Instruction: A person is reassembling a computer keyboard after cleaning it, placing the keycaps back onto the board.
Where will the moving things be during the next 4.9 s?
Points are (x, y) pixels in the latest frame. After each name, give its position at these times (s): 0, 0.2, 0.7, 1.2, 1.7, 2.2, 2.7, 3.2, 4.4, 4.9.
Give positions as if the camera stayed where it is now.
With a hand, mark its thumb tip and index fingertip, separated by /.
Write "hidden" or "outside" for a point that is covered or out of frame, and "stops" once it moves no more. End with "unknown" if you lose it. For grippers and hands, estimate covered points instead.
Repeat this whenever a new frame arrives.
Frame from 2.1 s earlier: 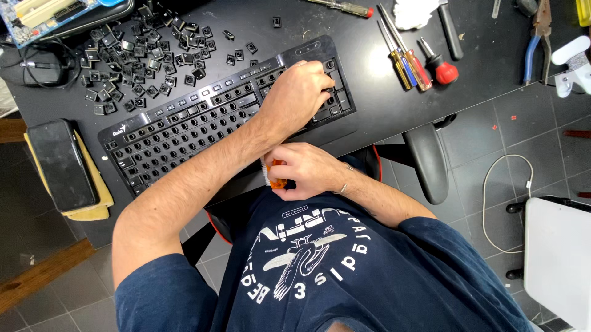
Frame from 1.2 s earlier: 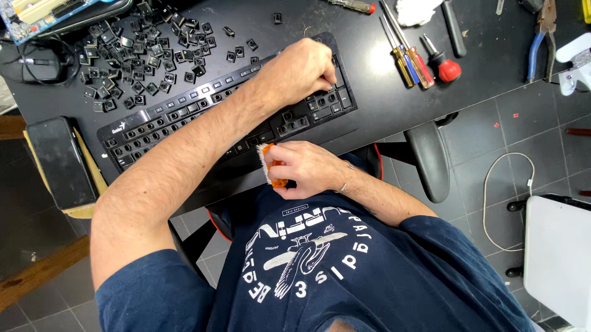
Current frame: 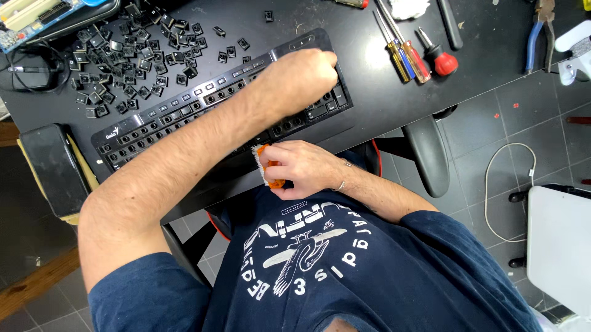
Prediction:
left hand: (310, 81)/(313, 86) (297, 81)/(308, 96) (312, 87)/(314, 93) (325, 88)/(320, 89) (327, 93)/(327, 85) (328, 89)/(323, 90) (301, 87)/(311, 86) (200, 127)/(204, 119) (212, 150)/(205, 142) (211, 151)/(204, 142)

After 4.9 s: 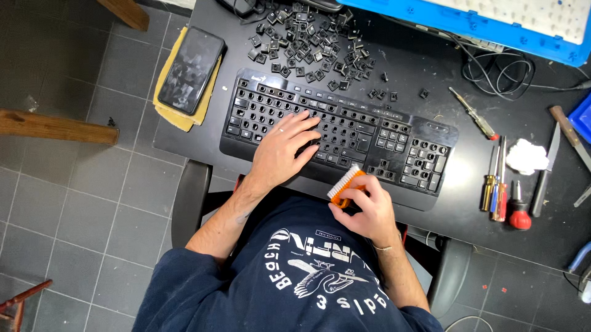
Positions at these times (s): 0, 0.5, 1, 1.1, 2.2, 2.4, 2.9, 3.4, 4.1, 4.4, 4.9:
small black keycap: hidden hidden (320, 51) (320, 52) (235, 118) (235, 116) hidden hidden hidden hidden (273, 102)
left hand: (318, 146)/(320, 136) (302, 113)/(310, 98) (322, 56)/(320, 45) (320, 54)/(318, 54) (220, 115)/(237, 114) (230, 116)/(237, 111) (254, 116)/(245, 101) (264, 114)/(252, 99) (277, 114)/(270, 101) (275, 114)/(280, 104) (269, 103)/(274, 100)
right hand: (332, 201)/(339, 197) (341, 197)/(349, 192) stops

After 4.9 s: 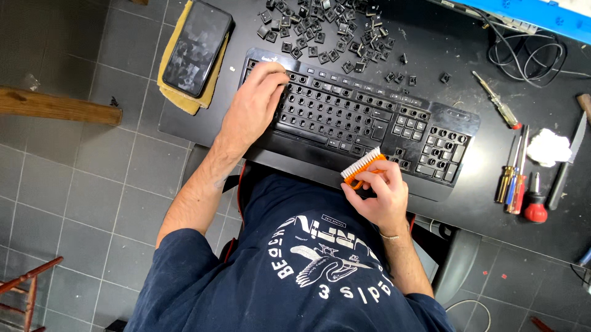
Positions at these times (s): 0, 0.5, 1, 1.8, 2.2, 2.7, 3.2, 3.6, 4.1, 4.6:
orange brush with white bristles: (364, 168) (364, 167) (363, 167) (365, 166) (337, 172) (314, 180) (329, 180) (327, 181) (334, 175) (321, 184)
small black keycap: (285, 83) (288, 83) (291, 86) (296, 91) (322, 163) (306, 162) (308, 157) (317, 159) (320, 171) (315, 162)
left hand: (281, 84)/(286, 81) (287, 87)/(292, 76) (292, 89)/(291, 79) (296, 93)/(295, 95) (320, 169)/(324, 156) (309, 167)/(312, 156) (307, 159)/(309, 148) (315, 159)/(316, 150) (321, 174)/(322, 164) (314, 165)/(315, 155)
right hand: (345, 182)/(358, 179) (345, 181)/(358, 179) (344, 181)/(357, 178) (348, 185)/(362, 179) (325, 190)/(330, 187) (302, 200)/(309, 197) (314, 200)/(324, 199) (312, 197)/(323, 204) (313, 189)/(319, 194) (304, 196)/(309, 203)

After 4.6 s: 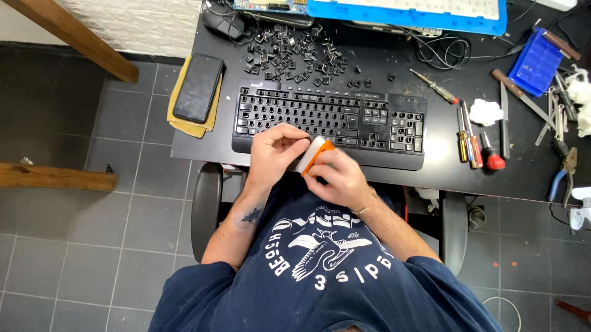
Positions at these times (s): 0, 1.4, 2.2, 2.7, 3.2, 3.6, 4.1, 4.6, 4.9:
orange brush with white bristles: (317, 156) (315, 152) (435, 116) (433, 125) (387, 124) stops
small black keycap: (308, 139) (311, 134) (263, 121) (248, 112) (243, 106) (239, 103) (239, 96) stops
left hand: (308, 142)/(307, 133) (312, 134)/(309, 128) (261, 122)/(259, 120) (250, 115)/(248, 108) (247, 108)/(244, 100) (239, 105)/(242, 100) (238, 99)/(243, 94) stops
right hand: (306, 170)/(311, 174) (302, 168)/(306, 166) (424, 132)/(433, 131) (419, 135)/(430, 141) (375, 136)/(383, 139) stops

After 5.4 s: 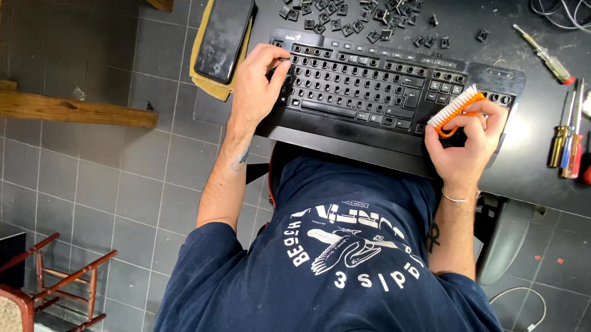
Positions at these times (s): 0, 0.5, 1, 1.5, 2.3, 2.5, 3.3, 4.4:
small black keycap: (286, 60) (305, 64) (316, 67) (317, 64) (318, 65) (317, 64) (318, 66) hidden
left hand: (285, 62)/(288, 59) (303, 66)/(307, 63) (319, 70)/(319, 62) (319, 67)/(319, 56) (316, 65)/(320, 61) stops

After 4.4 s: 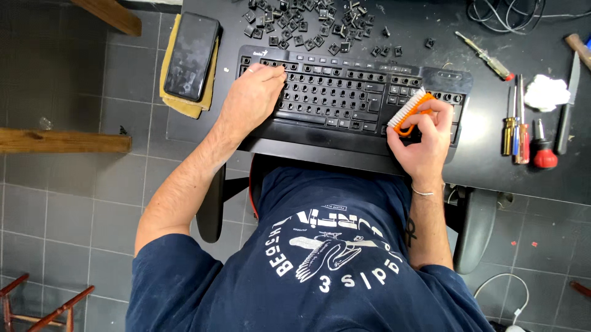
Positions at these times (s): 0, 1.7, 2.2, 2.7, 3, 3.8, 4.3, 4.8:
small black keycap: hidden hidden (274, 10) (285, 14) (292, 17) (286, 9) (290, 28) hidden

